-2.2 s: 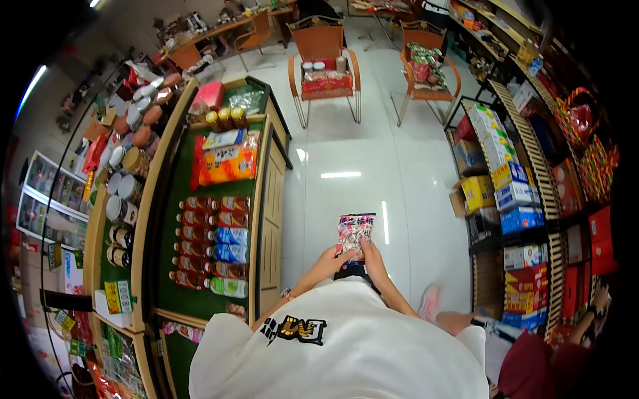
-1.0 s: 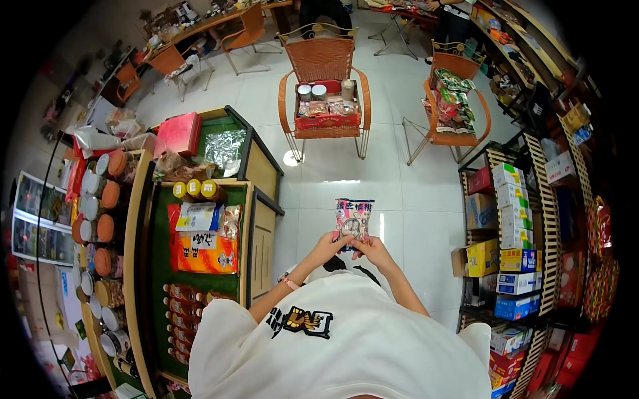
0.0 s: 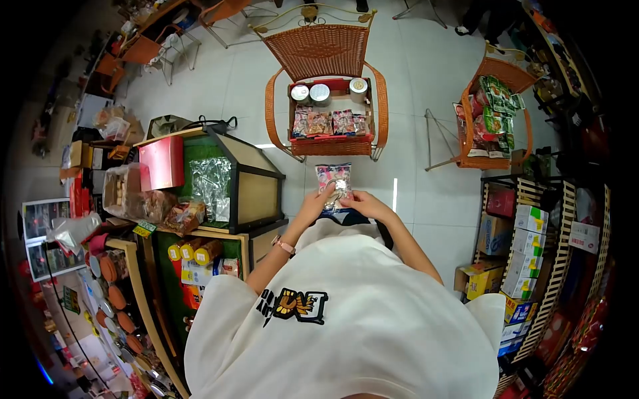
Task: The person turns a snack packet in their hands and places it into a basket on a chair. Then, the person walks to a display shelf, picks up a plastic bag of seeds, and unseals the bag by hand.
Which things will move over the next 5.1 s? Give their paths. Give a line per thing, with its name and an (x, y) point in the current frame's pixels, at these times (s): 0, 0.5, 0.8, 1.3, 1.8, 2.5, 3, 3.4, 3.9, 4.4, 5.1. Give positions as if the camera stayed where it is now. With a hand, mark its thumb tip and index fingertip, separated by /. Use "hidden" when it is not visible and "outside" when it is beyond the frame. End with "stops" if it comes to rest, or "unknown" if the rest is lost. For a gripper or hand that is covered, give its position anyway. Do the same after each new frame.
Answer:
pink and white snack packet: (333, 186) (340, 155) (338, 134) (338, 125) (327, 122) (327, 122) (327, 122) hidden hidden hidden hidden
left hand: (332, 186)/(335, 198) (339, 153)/(335, 157) (338, 135)/(329, 139) (328, 129)/(327, 132) (286, 129)/(289, 131) (355, 232)/(358, 229) (333, 251)/(336, 248) (312, 292)/(313, 288) (347, 297)/(350, 293) (294, 353)/(295, 348) (337, 357)/(338, 355)
right hand: (343, 202)/(343, 202) (345, 171)/(348, 172) (344, 144)/(347, 143) (345, 140)/(347, 133) (339, 111)/(340, 112) (373, 134)/(374, 135) (298, 188)/(300, 187) (277, 242)/(280, 240) (269, 269)/(273, 262) (259, 339)/(260, 337) (262, 338)/(263, 335)

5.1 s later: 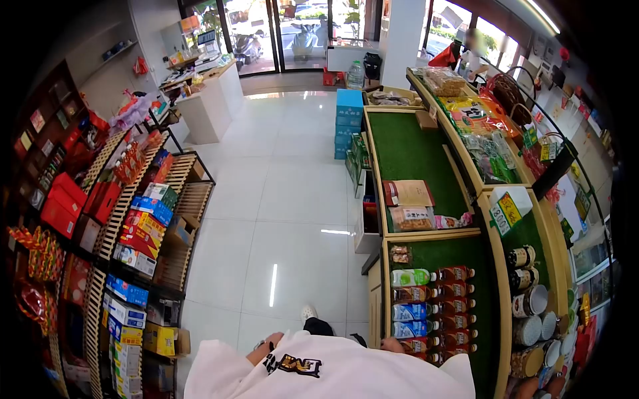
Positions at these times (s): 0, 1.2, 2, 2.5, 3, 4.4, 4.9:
left hand: (284, 337)/(284, 335) (313, 222)/(314, 225) (293, 197)/(293, 200) (295, 163)/(297, 167) (281, 163)/(280, 167) (290, 101)/(291, 103) (292, 100)/(292, 103)
right hand: (379, 343)/(379, 343) (377, 217)/(380, 217) (365, 189)/(366, 193) (349, 166)/(350, 170) (351, 162)/(352, 164) (334, 108)/(334, 111) (337, 105)/(343, 106)

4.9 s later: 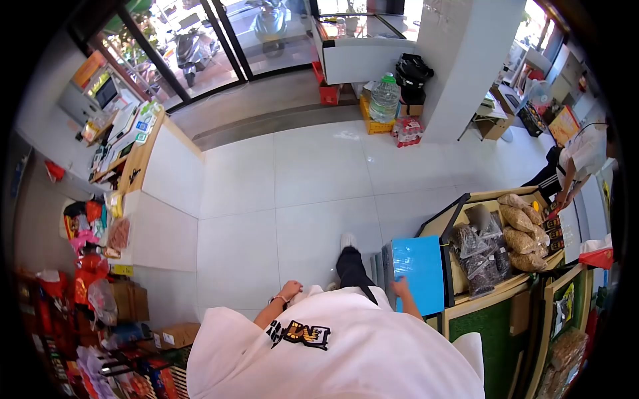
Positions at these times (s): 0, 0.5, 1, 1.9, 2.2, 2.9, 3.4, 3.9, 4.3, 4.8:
clear zip bag of dark seeds: (465, 239) (465, 239) (465, 239) (465, 239) (465, 239) (465, 239) (464, 245) (482, 211) (479, 150) (463, 121)
left hand: (300, 284)/(301, 285) (305, 224)/(305, 228) (328, 181)/(327, 185) (378, 125)/(376, 129) (399, 134)/(396, 137) (481, 207)/(477, 209) (473, 239)/(472, 245) (473, 196)/(480, 208) (475, 146)/(488, 161) (464, 117)/(466, 122)
right hand: (392, 281)/(401, 275) (398, 258)/(401, 260) (397, 212)/(398, 215) (425, 147)/(424, 148) (405, 221)/(401, 224) (448, 230)/(442, 231) (459, 253)/(452, 254) (484, 209)/(481, 209) (477, 152)/(475, 152) (452, 112)/(453, 136)

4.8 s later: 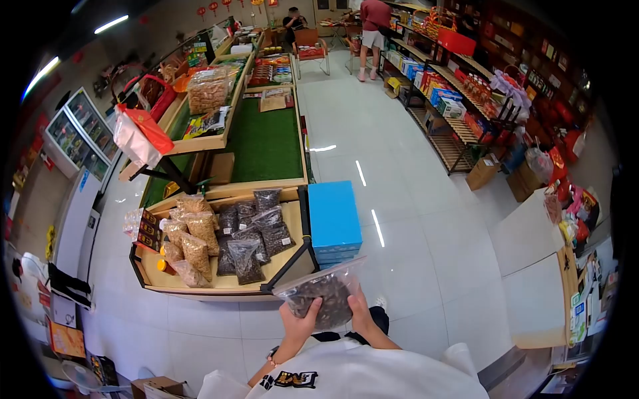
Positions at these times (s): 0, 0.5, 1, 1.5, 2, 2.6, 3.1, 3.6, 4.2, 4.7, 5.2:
clear zip bag of dark seeds: (323, 296) (436, 255) (468, 232) (453, 172) (429, 114) (388, 89) (374, 77) (355, 62) (331, 55) (324, 51) (326, 40)
left hand: (321, 299)/(317, 295) (440, 258)/(430, 231) (467, 223)/(464, 214) (450, 162)/(445, 160) (426, 117)/(419, 108) (379, 83)/(378, 88) (366, 72)/(366, 76) (350, 58)/(349, 62) (324, 51)/(330, 56) (317, 48)/(322, 52) (322, 36)/(323, 39)
right hand: (350, 297)/(346, 272) (454, 261)/(446, 234) (479, 229)/(468, 228) (462, 169)/(456, 172) (433, 124)/(439, 108) (389, 89)/(388, 88) (376, 75)/(375, 77) (357, 59)/(358, 62) (335, 52)/(335, 55) (327, 47)/(326, 51) (331, 39)/(330, 40)

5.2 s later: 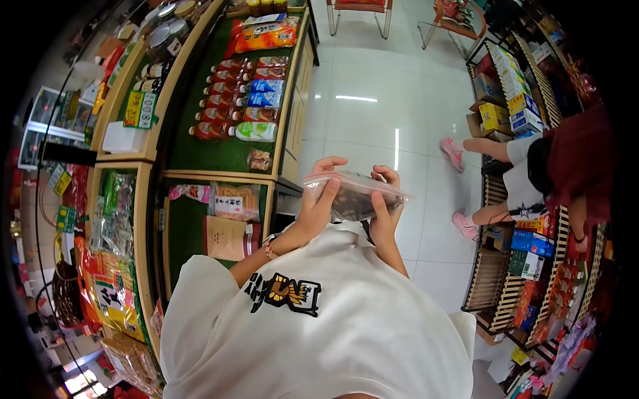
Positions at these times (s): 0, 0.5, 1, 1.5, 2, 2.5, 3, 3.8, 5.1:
clear zip bag of dark seeds: (352, 197) (368, 121) (349, 17) outside outside outside outside outside outside
left hand: (335, 175)/(344, 177) (354, 116)/(369, 91) (331, 17)/(323, 12) outside outside outside outside outside outside
right hand: (376, 191)/(377, 176) (405, 102)/(396, 103) outside outside outside outside outside outside outside

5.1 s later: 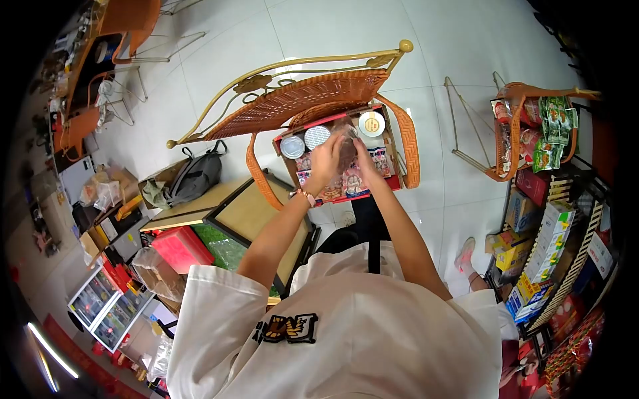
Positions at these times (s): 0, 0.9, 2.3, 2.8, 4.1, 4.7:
left hand: (339, 140)/(339, 131) (299, 266)/(301, 262) (372, 330)/(371, 325) (377, 328)/(378, 323) (390, 351)/(390, 348) (391, 367)/(391, 364)
right hand: (357, 139)/(355, 141) (370, 170)/(369, 174) (311, 316)/(313, 311) (321, 333)/(319, 331) (341, 358)/(341, 356) (343, 368)/(338, 367)

